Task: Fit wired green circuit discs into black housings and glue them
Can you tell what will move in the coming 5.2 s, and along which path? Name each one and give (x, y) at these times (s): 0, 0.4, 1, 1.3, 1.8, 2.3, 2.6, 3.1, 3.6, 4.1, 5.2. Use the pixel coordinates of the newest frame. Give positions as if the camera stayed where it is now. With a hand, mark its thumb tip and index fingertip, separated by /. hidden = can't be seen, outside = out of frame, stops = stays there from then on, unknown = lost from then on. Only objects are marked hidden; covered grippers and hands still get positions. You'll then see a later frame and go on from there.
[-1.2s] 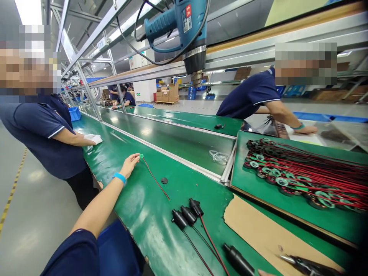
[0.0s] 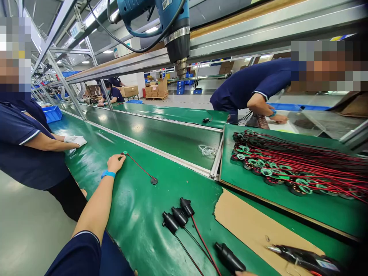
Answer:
green circuit disc with coil and wires: (124, 153) (128, 146) stops
black cylindrical housing: (230, 258) (230, 258) (230, 258) (230, 258) (230, 256) (231, 249) (221, 229) (218, 237) outside (226, 268) outside
green circuit disc with coil and wires: hidden hidden hidden hidden hidden hidden (281, 177) (259, 252) outside outside outside
left hand: (124, 157)/(122, 155) (126, 158)/(123, 154) (129, 154)/(127, 150) (180, 202)/(185, 193) (230, 265)/(238, 254) (230, 256)/(240, 244) (226, 239)/(230, 233) (252, 267)/(247, 245) outside outside outside

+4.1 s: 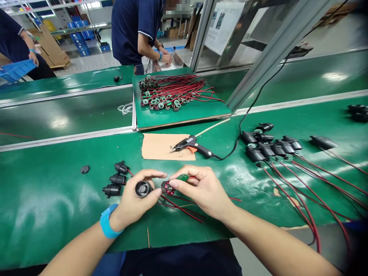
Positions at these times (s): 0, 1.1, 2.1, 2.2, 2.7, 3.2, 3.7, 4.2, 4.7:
black cylindrical housing: (143, 189) (162, 189) (169, 190) (169, 190) (166, 179) (171, 183) (160, 180) (151, 185) (144, 182)
green circuit disc with coil and wires: (168, 187) (197, 186) (173, 187) (173, 186) (173, 176) (175, 179) (169, 170) (162, 178) (156, 175)
left hand: (160, 189)/(161, 176) (169, 194)/(167, 185) (173, 199)/(176, 184) (173, 199)/(176, 186) (171, 187)/(173, 177) (169, 189)/(175, 179) (166, 185)/(166, 173) (162, 182)/(161, 174) (157, 180)/(154, 171)
right hand: (168, 184)/(169, 183) (201, 186)/(197, 185) (180, 181)/(170, 176) (181, 181)/(170, 177) (175, 181)/(166, 173) (169, 187)/(166, 175) (171, 177)/(172, 176) (167, 184)/(165, 187) (195, 151)/(198, 146)

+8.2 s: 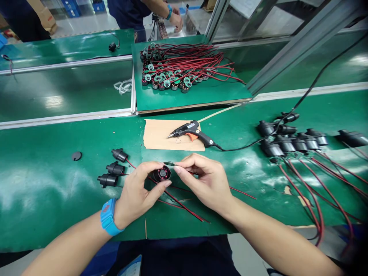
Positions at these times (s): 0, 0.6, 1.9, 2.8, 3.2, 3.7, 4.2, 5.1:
black cylindrical housing: (160, 174) (158, 175) (156, 170) (122, 151) stops
green circuit disc with coil and wires: (168, 165) (164, 169) (160, 174) (126, 154) stops
black housing with wired green disc: hidden hidden hidden hidden (278, 153) (175, 180) (158, 174) (144, 164)
left hand: (166, 182)/(162, 167) (171, 182)/(166, 164) (162, 173)/(159, 151) (129, 157)/(130, 147) (154, 169)/(158, 150) (168, 179)/(179, 168) (166, 175)/(166, 167) (164, 167)/(154, 157)
right hand: (175, 168)/(174, 170) (181, 172)/(169, 170) (176, 187)/(168, 178) (288, 127)/(288, 125) (272, 158)/(285, 157) (180, 198)/(178, 167) (172, 174)/(177, 178) (199, 137)/(207, 136)

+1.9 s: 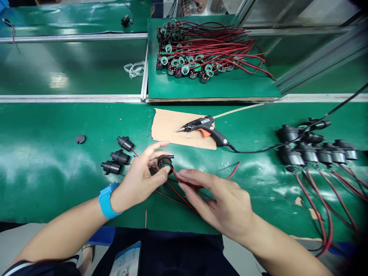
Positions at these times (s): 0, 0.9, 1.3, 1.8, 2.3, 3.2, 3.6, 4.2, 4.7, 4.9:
black cylindrical housing: (164, 163) (128, 139) stops
green circuit disc with coil and wires: (168, 169) (132, 143) (134, 143) stops
black hot glue gun: (202, 123) (202, 123) (202, 123) (202, 123) (202, 123) (207, 123) (233, 113) (214, 132) (217, 132) (220, 143)
black housing with wired green disc: hidden hidden (300, 161) (185, 177) (167, 168) (152, 156) (151, 156) (153, 163) stops
left hand: (170, 168)/(169, 144) (135, 146)/(136, 136) (162, 162)/(170, 143) (177, 175)/(191, 165) (175, 170)/(176, 162) (174, 162)/(164, 149) (172, 160)/(162, 149) (176, 167)/(166, 155) (175, 165)/(164, 155) (175, 165)/(165, 156)
right hand: (185, 185)/(180, 174) (327, 134)/(325, 131) (292, 165)/(307, 166) (189, 196)/(190, 164) (185, 171)/(187, 175) (213, 133)/(221, 133) (227, 135)/(233, 116) (210, 147)/(220, 132) (217, 147)/(224, 130) (220, 150)/(232, 135)

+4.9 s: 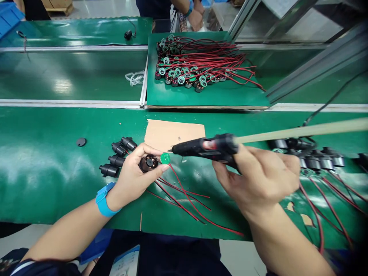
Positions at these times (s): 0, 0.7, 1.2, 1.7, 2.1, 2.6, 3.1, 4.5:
black hot glue gun: (210, 147) (202, 128) stops
black housing with wired green disc: (149, 163) (153, 170) (168, 171) (169, 171) (163, 170) (158, 160) (124, 140) (121, 139)
black housing with wired green disc: hidden hidden hidden hidden hidden hidden (309, 158) (258, 152)
left hand: (169, 167)/(160, 159) (170, 172)/(164, 158) (177, 179)/(180, 163) (172, 173)/(179, 171) (166, 170)/(172, 171) (158, 162)/(163, 157) (128, 141)/(128, 138) (191, 185)/(198, 173)
right hand: (211, 154)/(219, 141) (180, 177)/(174, 170) (189, 173)/(181, 169) (187, 182)/(174, 176) (183, 187)/(175, 181) (237, 172)/(245, 149) (315, 141)/(320, 139) (260, 157)/(262, 156)

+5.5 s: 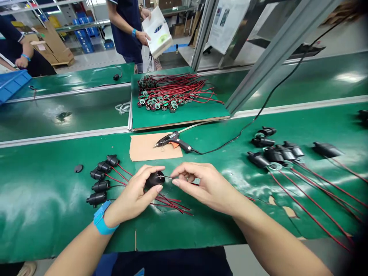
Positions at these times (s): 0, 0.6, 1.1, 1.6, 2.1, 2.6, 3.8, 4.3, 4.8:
black hot glue gun: (171, 138) (171, 138) (171, 138) (175, 139) (187, 146) (181, 150) (177, 143) (173, 143) (173, 143)
black housing with wired green disc: (155, 179) (155, 188) (147, 186) (146, 184) (145, 183) (145, 184) (143, 185) (152, 184) (153, 183)
left hand: (160, 185)/(165, 168) (168, 201)/(163, 184) (162, 185)/(158, 175) (160, 183)/(156, 172) (160, 181)/(154, 172) (159, 182)/(154, 172) (159, 182)/(153, 172) (163, 187)/(161, 181) (161, 188)/(164, 176)
right hand: (174, 182)/(172, 179) (172, 179)/(173, 183) (167, 179)/(169, 184) (186, 150)/(185, 145) (184, 161)/(193, 145) (183, 160)/(190, 149) (181, 159)/(184, 144) (170, 175)/(166, 175) (171, 189)/(160, 182)

